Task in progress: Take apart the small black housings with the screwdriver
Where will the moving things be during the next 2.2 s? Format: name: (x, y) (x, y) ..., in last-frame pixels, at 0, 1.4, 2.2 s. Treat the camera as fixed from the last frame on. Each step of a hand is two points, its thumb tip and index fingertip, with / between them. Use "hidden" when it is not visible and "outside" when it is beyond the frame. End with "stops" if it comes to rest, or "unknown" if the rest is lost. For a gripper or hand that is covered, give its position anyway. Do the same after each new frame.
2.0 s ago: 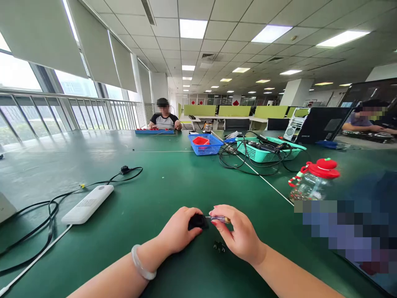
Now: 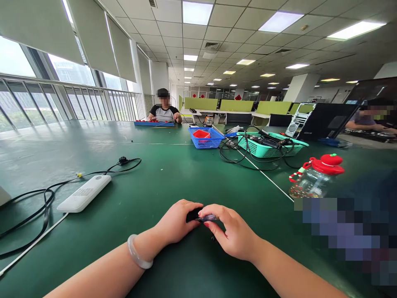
small screwdriver: (206, 219) (227, 202) (223, 198)
small black housing: (194, 215) (199, 211) (209, 221)
black insert with metal contacts: (218, 239) (218, 239) (224, 245)
left hand: (201, 222)/(206, 210) (183, 205)/(195, 195) (223, 249)/(223, 222)
right hand: (210, 221)/(201, 215) (227, 205)/(225, 194) (226, 187)/(227, 183)

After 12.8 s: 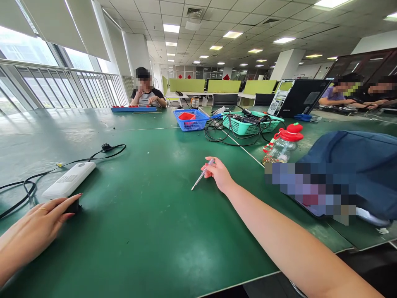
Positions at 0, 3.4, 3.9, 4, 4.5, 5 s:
small black housing: (73, 207) hidden hidden hidden (132, 194) (186, 182)

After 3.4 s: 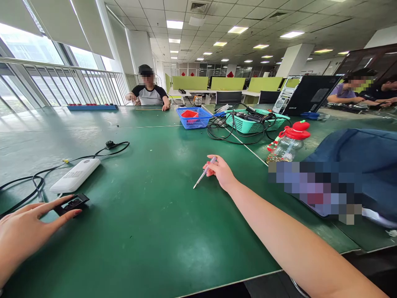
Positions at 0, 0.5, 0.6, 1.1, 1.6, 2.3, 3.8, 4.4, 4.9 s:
small black housing: hidden hidden hidden (135, 190) (188, 180) stops
right hand: (206, 162)/(208, 158) (206, 162)/(208, 158) (206, 162)/(208, 158) (202, 163)/(204, 156) (204, 165)/(207, 160) (198, 176)/(202, 173) (200, 168)/(206, 166) (203, 165)/(209, 162) (192, 177)/(194, 179)

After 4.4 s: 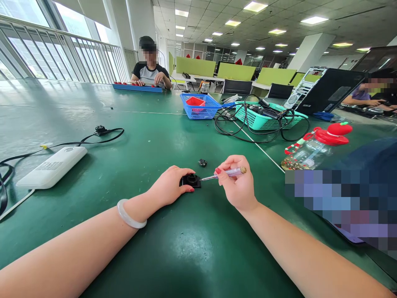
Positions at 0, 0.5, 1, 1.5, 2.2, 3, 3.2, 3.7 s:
small screwdriver: (225, 174) (210, 184) (218, 173) (228, 161) (220, 169) (223, 168) stops
small black housing: (191, 181) (190, 180) (190, 179) (190, 180) (189, 177) (193, 185) (194, 188) (101, 205)
black insert with metal contacts: (203, 163) (203, 163) (203, 163) (203, 163) (197, 173) (205, 187) (206, 192) (110, 212)
left hand: (193, 188)/(195, 173) (193, 187)/(195, 174) (193, 186)/(195, 173) (179, 170)/(185, 166) (195, 185)/(196, 166) (198, 191)/(204, 182) (200, 194)/(204, 185) (105, 212)/(116, 200)
right hand: (216, 169)/(223, 165) (200, 184)/(203, 187) (210, 169)/(212, 174) (228, 154)/(225, 159) (224, 159)/(221, 166) (227, 156)/(224, 164) stops

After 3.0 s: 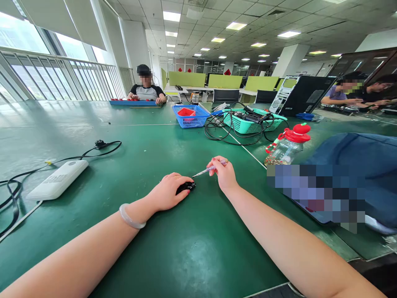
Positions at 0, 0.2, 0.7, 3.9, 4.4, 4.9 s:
small black housing: (185, 187) (186, 189) (104, 210) hidden hidden hidden
black insert with metal contacts: (192, 185) (192, 189) (113, 211) hidden hidden hidden
left hand: (189, 191)/(195, 183) (191, 193)/(195, 186) (108, 214)/(117, 204) unknown

